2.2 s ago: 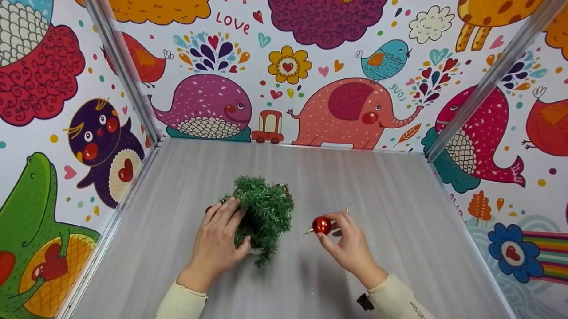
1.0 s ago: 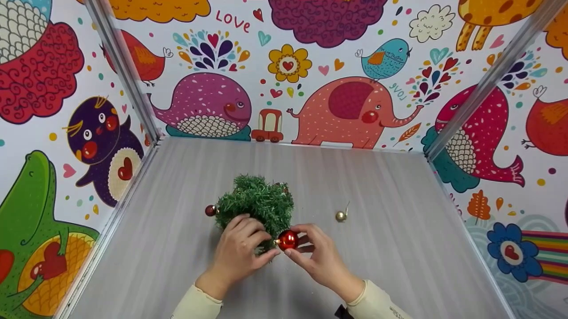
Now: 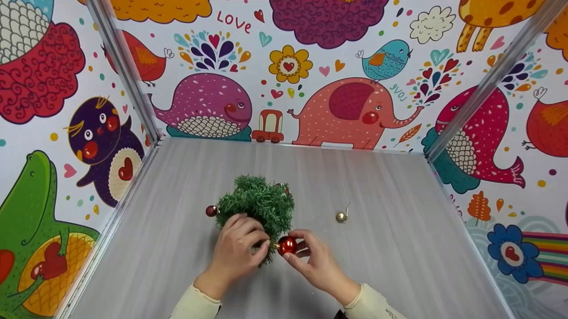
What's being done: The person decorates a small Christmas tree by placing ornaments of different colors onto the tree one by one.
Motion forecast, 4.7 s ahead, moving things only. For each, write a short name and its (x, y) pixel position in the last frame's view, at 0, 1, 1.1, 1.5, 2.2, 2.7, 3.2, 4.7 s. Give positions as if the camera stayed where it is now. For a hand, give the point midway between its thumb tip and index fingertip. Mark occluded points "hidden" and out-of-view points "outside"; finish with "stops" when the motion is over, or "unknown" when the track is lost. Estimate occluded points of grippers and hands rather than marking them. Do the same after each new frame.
large shiny red ball ornament: (286, 245) (266, 257) (276, 254) stops

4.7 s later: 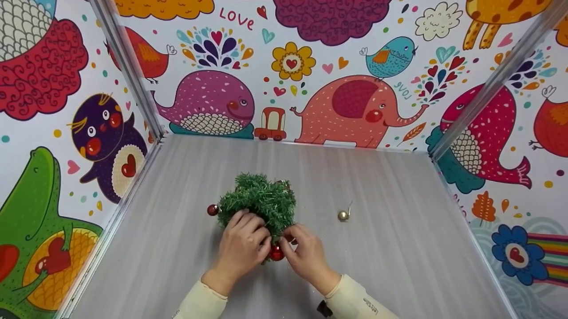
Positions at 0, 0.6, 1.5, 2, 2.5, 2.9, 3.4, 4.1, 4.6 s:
left hand: (266, 239) (267, 240) (277, 231) (278, 230) (278, 230) (278, 230) (278, 230) (276, 231) (272, 232)
right hand: (281, 243) (282, 243) (290, 244) (313, 238) (344, 221) (345, 217) (342, 219) stops

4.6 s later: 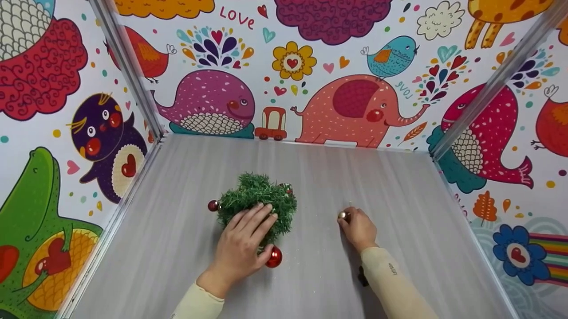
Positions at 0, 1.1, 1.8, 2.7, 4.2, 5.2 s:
large shiny red ball ornament: (273, 257) (254, 261) hidden hidden hidden hidden
small gold ball ornament: (343, 215) (342, 215) (342, 216) (341, 216) (306, 236) (280, 248)
left hand: (274, 233) (254, 236) (245, 235) (244, 234) (252, 234) (270, 246)
right hand: (342, 221) (342, 221) (342, 221) (342, 221) (304, 238) (280, 249)

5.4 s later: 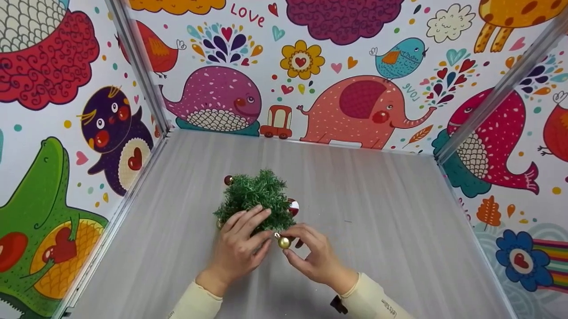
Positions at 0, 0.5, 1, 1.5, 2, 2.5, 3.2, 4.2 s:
small gold ball ornament: (284, 243) (278, 246) (265, 250) (269, 243) (270, 240) stops
left hand: (271, 240) (264, 238) (264, 237) (266, 237) (264, 236) (260, 230) stops
right hand: (283, 245) (277, 248) (272, 245) (271, 244) (276, 238) stops

